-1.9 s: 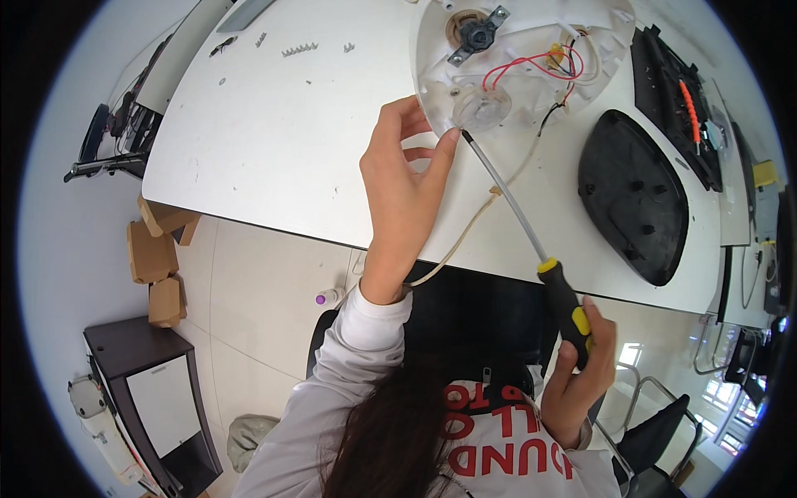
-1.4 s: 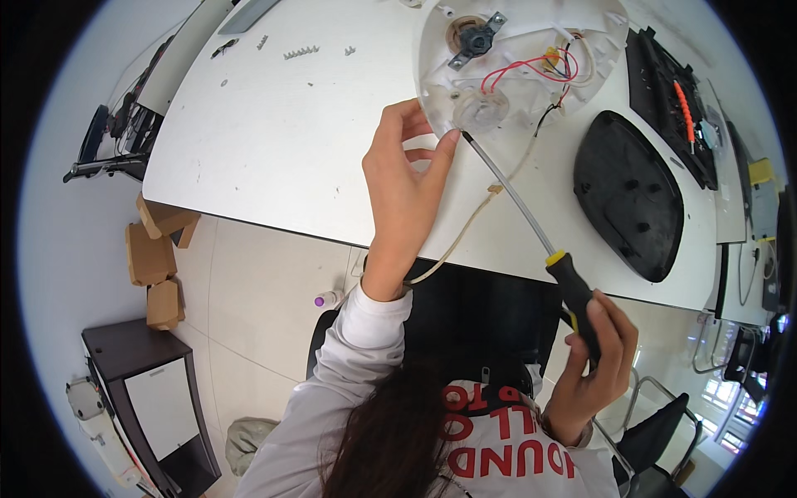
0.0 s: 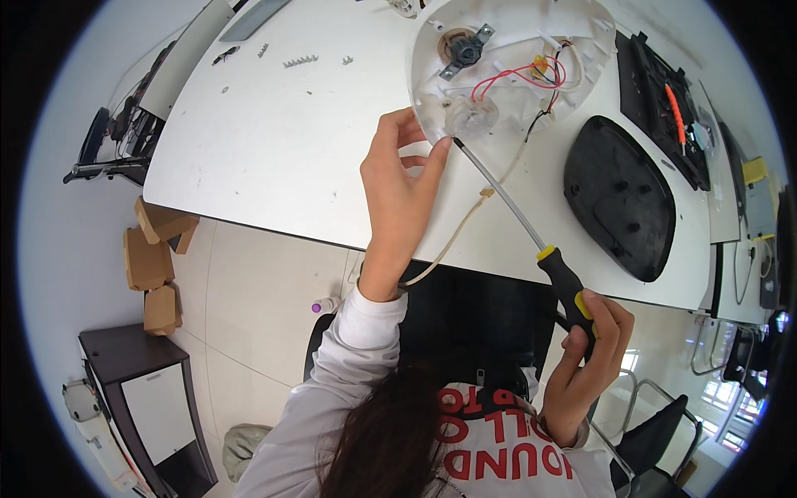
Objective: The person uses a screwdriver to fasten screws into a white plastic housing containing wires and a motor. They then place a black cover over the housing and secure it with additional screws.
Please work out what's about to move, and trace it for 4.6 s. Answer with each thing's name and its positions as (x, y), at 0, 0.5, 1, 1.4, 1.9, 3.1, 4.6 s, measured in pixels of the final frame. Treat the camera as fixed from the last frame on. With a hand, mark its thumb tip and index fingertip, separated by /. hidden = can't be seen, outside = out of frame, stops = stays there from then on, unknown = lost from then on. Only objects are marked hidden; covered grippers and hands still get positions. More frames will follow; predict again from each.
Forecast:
black and yellow screwdriver: (544, 251) (545, 250) (533, 256) (533, 256) (529, 254) (497, 266) (522, 266)
left hand: (450, 141)/(425, 116) (450, 141)/(425, 115) (450, 143)/(425, 115) (449, 143)/(425, 115) (442, 144)/(422, 115) (442, 147)/(419, 115) (302, 92)/(302, 92)
right hand: (571, 326)/(585, 298) (562, 329)/(583, 301) (554, 330)/(583, 301) (536, 337)/(572, 316) (557, 326)/(574, 299) (542, 312)/(507, 290) (546, 304)/(514, 306)

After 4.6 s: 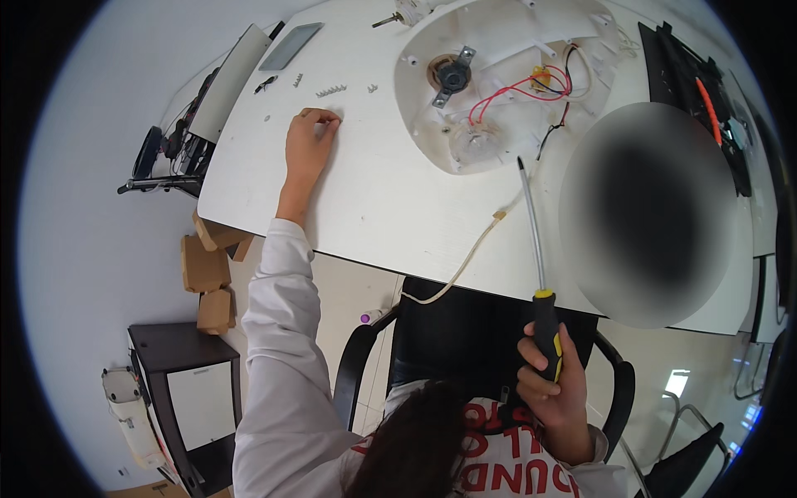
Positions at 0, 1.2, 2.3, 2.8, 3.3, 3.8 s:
black and yellow screwdriver: (543, 286) (597, 271) (565, 293) (567, 303) (601, 282) (591, 264)
small metal screw: (339, 120) (349, 150) (451, 197) (448, 238) (507, 168) (508, 154)
left hand: (335, 121)/(335, 120) (350, 149)/(348, 142) (453, 206)/(451, 187) (443, 242)/(445, 232) (459, 220)/(463, 178) (491, 199)/(499, 156)
right hand: (567, 326)/(531, 327) (598, 318)/(625, 294) (583, 317)/(603, 300) (586, 332)/(606, 304) (607, 328)/(629, 300) (599, 312)/(618, 286)

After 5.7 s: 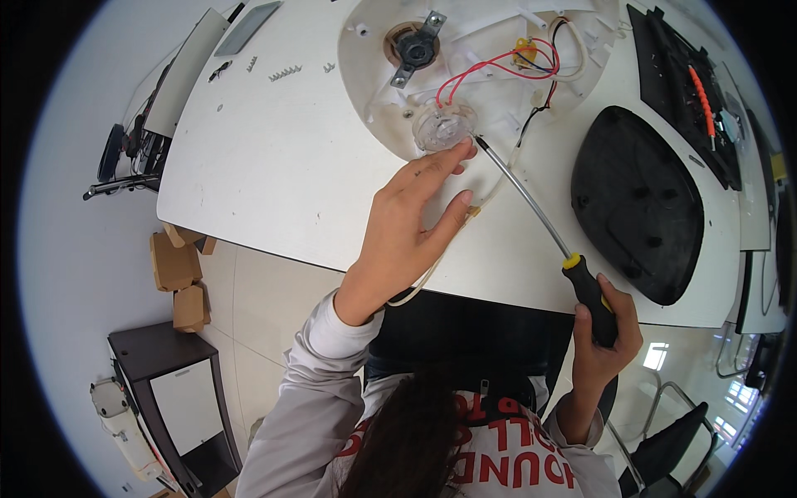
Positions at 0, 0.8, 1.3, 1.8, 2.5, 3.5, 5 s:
black and yellow screwdriver: (568, 255) (559, 267) (554, 267) (536, 280) (559, 265) stops
left hand: (462, 197)/(470, 139) (463, 198)/(471, 138) (421, 192)/(401, 149) (432, 168)/(374, 110) (455, 143)/(396, 104) (462, 141)/(404, 107) (462, 142)/(400, 110)
right hand: (578, 307)/(599, 280) (564, 331)/(599, 303) (561, 334)/(590, 316) (531, 358)/(545, 334) (572, 345)/(601, 322) (572, 347)/(603, 315) (580, 350)/(613, 334)

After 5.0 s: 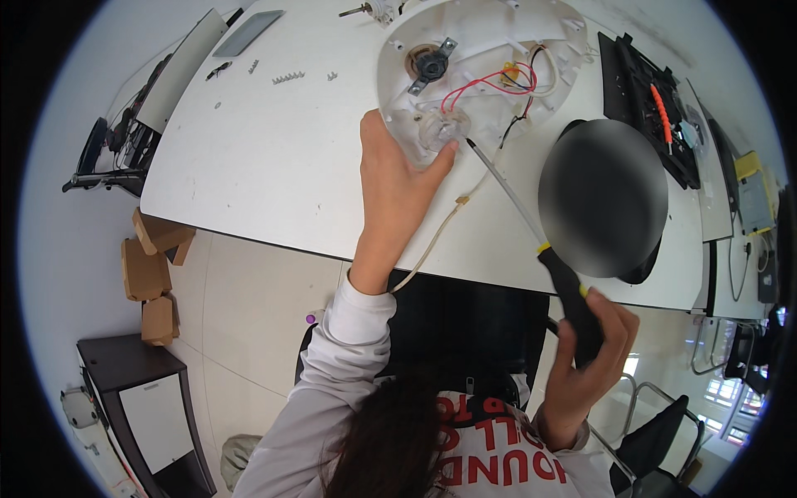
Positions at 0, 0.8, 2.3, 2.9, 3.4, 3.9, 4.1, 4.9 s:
black and yellow screwdriver: (543, 247) (540, 247) (544, 236) (544, 232) (540, 235) (511, 242) (532, 234) (547, 129)
white plastic housing with wires: (481, 76) (481, 76) (480, 69) (478, 66) (475, 57) (480, 59) stops
small metal screw: (466, 138) (467, 137) (469, 135) (469, 148) (468, 173) hidden hidden hidden
left hand: (455, 146)/(403, 115) (460, 143)/(380, 100) (457, 143)/(393, 99) (453, 138)/(393, 97) (453, 126)/(401, 97) (452, 127)/(402, 101) (455, 124)/(403, 97) (451, 129)/(413, 98)
right hand: (564, 318)/(593, 297) (565, 318)/(578, 287) (563, 310)/(587, 284) (569, 294)/(580, 270) (561, 285)/(577, 265) (536, 281)/(546, 250) (549, 276)/(560, 241) (475, 151)/(486, 129)

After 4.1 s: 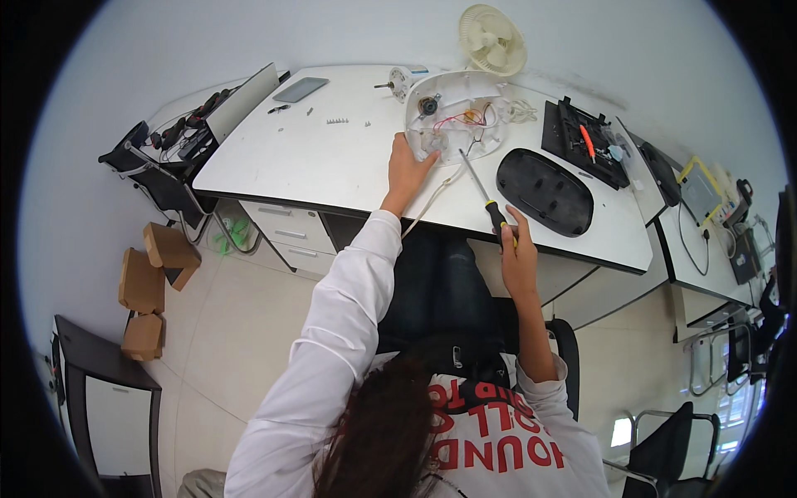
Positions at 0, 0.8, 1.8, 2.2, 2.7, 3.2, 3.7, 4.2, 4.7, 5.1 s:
black and yellow screwdriver: (488, 202) (492, 148) (478, 129) (480, 135) (535, 153) (526, 152) (517, 145) (500, 151) (486, 163) (506, 159)
white plastic housing with wires: (455, 116) (455, 118) (454, 117) (455, 116) (444, 124) (440, 125) (439, 123) (439, 134) (439, 141) (435, 141)
left hand: (439, 154)/(410, 138) (437, 155)/(415, 139) (438, 156)/(416, 137) (438, 156)/(415, 140) (419, 161)/(400, 142) (413, 163)/(394, 143) (414, 164)/(397, 145) (408, 170)/(393, 152) (405, 170)/(389, 152) (401, 178)/(384, 159)
right hand: (504, 228)/(508, 207) (451, 166)/(458, 153) (444, 152)/(452, 150) (454, 149)/(457, 147) (499, 163)/(503, 149) (490, 163)/(495, 149) (487, 161)/(490, 143) (474, 177)/(473, 161) (464, 188)/(460, 172) (474, 193)/(489, 164)

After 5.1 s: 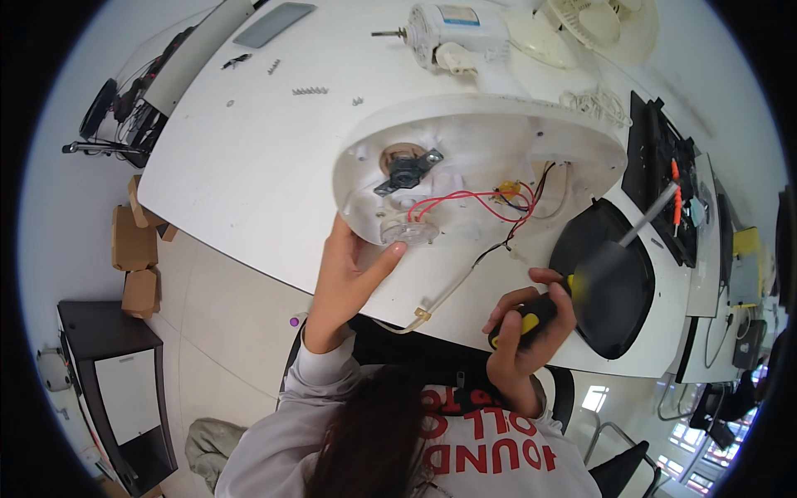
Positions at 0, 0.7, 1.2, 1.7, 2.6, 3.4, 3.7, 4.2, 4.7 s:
black and yellow screwdriver: (585, 276) (644, 336) (636, 355) (626, 360) (618, 356) (634, 316) (634, 297) (652, 288) (650, 208)
white plastic housing with wires: (473, 172) (461, 166) (477, 166) (477, 166) (477, 166) (477, 166) (477, 166) (477, 159) (469, 155)
beige power cord with clip: (422, 312) (422, 312) (422, 312) (424, 312) (504, 308) (616, 287) (627, 289) (622, 290) (620, 223)
left hand: (402, 245)/(378, 192) (381, 246)/(340, 195) (405, 296)/(393, 273) (418, 321)/(419, 302) (477, 324)/(483, 312) (616, 319)/(628, 291) (577, 274)/(594, 269) (542, 210)/(567, 195) (543, 201)/(542, 192)
right hand: (514, 310)/(555, 283) (589, 356)/(609, 338) (593, 373)/(600, 366) (587, 373)/(593, 368) (582, 367)/(588, 364) (586, 337)/(598, 320) (602, 319)/(606, 303) (619, 315)/(623, 300) (635, 237)/(634, 226)

